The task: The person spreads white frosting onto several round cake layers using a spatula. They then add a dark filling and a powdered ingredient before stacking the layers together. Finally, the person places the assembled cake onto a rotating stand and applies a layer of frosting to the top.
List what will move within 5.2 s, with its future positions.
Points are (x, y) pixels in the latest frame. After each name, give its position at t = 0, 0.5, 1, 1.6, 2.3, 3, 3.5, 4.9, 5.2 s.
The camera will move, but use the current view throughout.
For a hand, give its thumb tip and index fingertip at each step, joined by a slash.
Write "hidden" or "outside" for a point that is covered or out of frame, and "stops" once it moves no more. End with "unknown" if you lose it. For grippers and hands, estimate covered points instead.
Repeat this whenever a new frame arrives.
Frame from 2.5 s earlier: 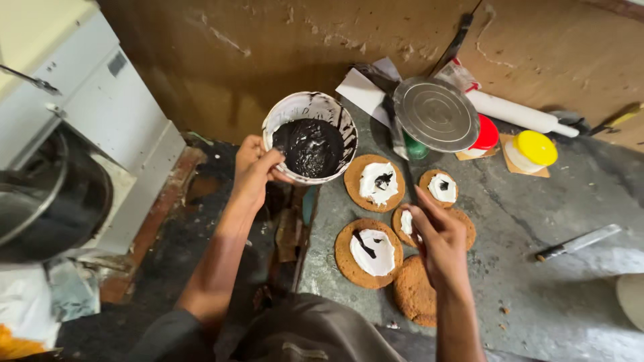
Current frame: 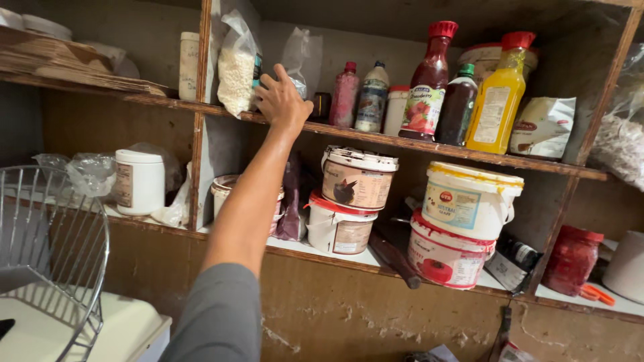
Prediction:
clear plastic bag of chocolate chips: (299, 68) (287, 85) outside outside outside outside outside outside outside
left hand: (307, 105)/(277, 69) (278, 103)/(259, 77) outside outside outside outside outside outside outside

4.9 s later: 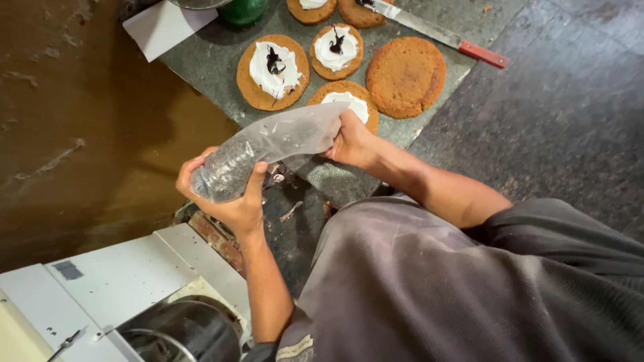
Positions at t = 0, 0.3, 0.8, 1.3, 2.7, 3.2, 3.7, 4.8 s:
clear plastic bag of chocolate chips: (264, 151) (278, 144) (273, 150) (234, 155) (220, 144) (294, 67) (263, 67) (230, 79)
left hand: (267, 162)/(201, 156) (276, 157)/(216, 155) (271, 161)/(216, 162) (210, 184)/(220, 154) (198, 174)/(206, 142) (291, 75)/(228, 63) (234, 85)/(196, 90) (195, 109)/(190, 114)
right hand: (326, 103)/(308, 112) (329, 106)/(309, 113) (327, 113)/(308, 113) (284, 43)/(280, 50) (305, 19)/(295, 15) (354, 29)/(330, 34) (345, 33)/(330, 33) outside

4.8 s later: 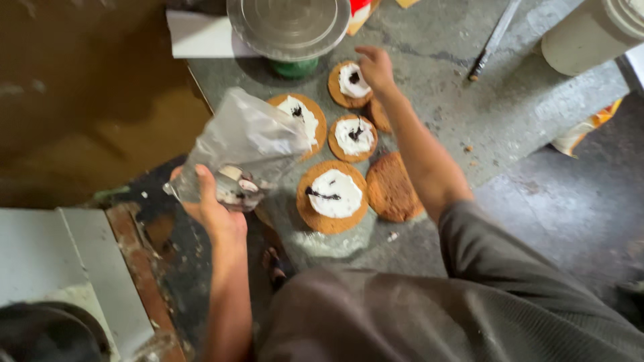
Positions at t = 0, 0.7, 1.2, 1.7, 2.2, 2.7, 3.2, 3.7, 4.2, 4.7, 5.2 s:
clear plastic bag of chocolate chips: (245, 151) (314, 141) (287, 156) (274, 157) (257, 163) (282, 162) (282, 169) (285, 165) (241, 162) (215, 161) (187, 176)
left hand: (199, 167)/(189, 162) (307, 147)/(261, 130) (279, 165)/(238, 156) (262, 166)/(220, 159) (229, 180)/(243, 159) (245, 171)/(268, 153) (242, 177)/(266, 157) (247, 175)/(269, 157) (215, 177)/(235, 151) (193, 180)/(206, 156) (168, 199)/(181, 172)
right hand: (360, 59)/(355, 51) (350, 120)/(336, 113) (327, 132)/(313, 126) (321, 127)/(312, 127) (335, 92)/(323, 98) (301, 42)/(321, 95) (280, 79)/(300, 132) (296, 71)/(321, 120) (382, 20)/(384, 19) (374, 42)/(370, 39) (336, 83)/(336, 87)

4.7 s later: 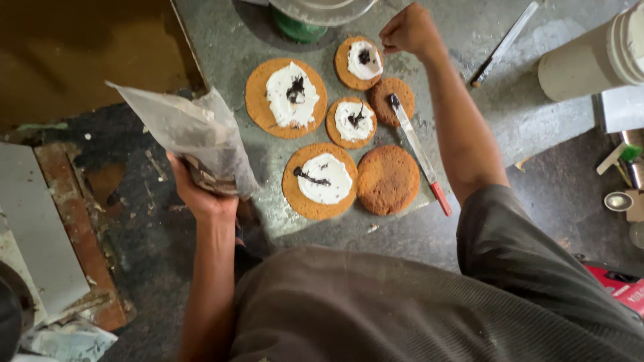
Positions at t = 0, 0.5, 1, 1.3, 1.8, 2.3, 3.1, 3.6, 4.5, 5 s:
red-handled metal spatula: (420, 153) (420, 153) (420, 153) (420, 153) (420, 153) (420, 153) (420, 153) (407, 173) (356, 197) (322, 223)
clear plastic bag of chocolate chips: (196, 139) (162, 152) (111, 181) (98, 183) (134, 173) outside hidden hidden hidden hidden
left hand: (168, 158)/(186, 131) (135, 177)/(154, 146) (80, 209)/(96, 175) (81, 206)/(106, 174) (98, 192)/(127, 169) outside unknown
right hand: (387, 41)/(383, 37) (340, 75)/(339, 80) (355, 148)/(331, 136) (318, 152)/(307, 140) (265, 91)/(281, 86) outside (340, 115)/(354, 100) (413, 183)/(422, 174) (367, 230)/(368, 210) (337, 255)/(338, 236)

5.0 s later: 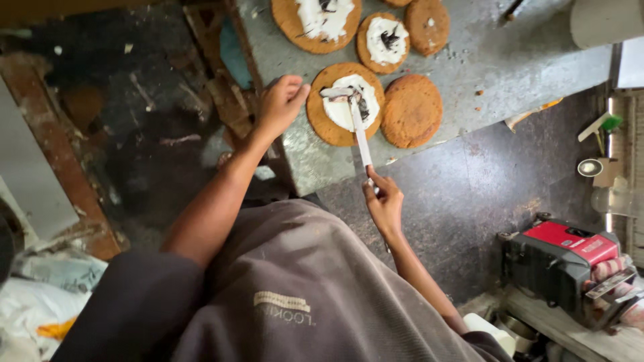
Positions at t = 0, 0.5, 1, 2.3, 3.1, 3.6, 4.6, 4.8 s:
red-handled metal spatula: (364, 153) (388, 161) (374, 175) (398, 167) (349, 153) (371, 147) (298, 66) (272, 35)
left hand: (308, 89)/(300, 83) (303, 94)/(296, 86) (303, 109)/(296, 99) (288, 109)/(285, 97) (285, 117)/(284, 105) (289, 113)/(287, 103) outside outside
right hand: (369, 186)/(372, 169) (386, 177)/(386, 165) (380, 183)/(379, 177) (377, 185)/(381, 167) (339, 170)/(345, 161) (361, 167)/(365, 152) (295, 88)/(303, 75) (263, 54)/(276, 37)

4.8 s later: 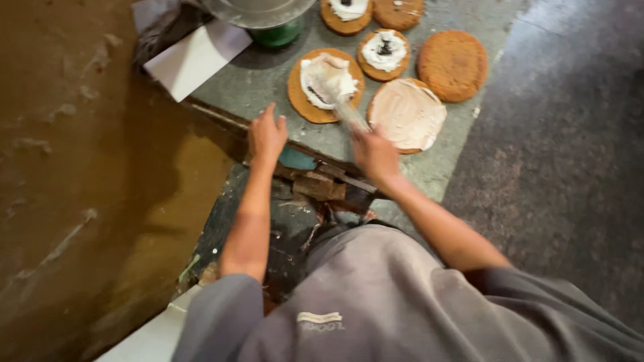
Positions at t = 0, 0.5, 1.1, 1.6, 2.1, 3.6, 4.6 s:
red-handled metal spatula: (358, 125) (356, 133) (367, 140) (345, 136) (363, 135) (368, 126) (451, 83)
left hand: (283, 116)/(272, 101) (269, 101)/(266, 94) (269, 92)/(265, 89) (269, 92)/(265, 88) (271, 90)/(268, 87) (272, 93)/(269, 91) (306, 136)/(303, 133)
right hand: (359, 138)/(356, 121) (346, 146)/(349, 137) (355, 159)/(356, 146) (350, 148)/(352, 137) (358, 149)/(359, 134) (362, 151)/(365, 138) (465, 89)/(458, 82)

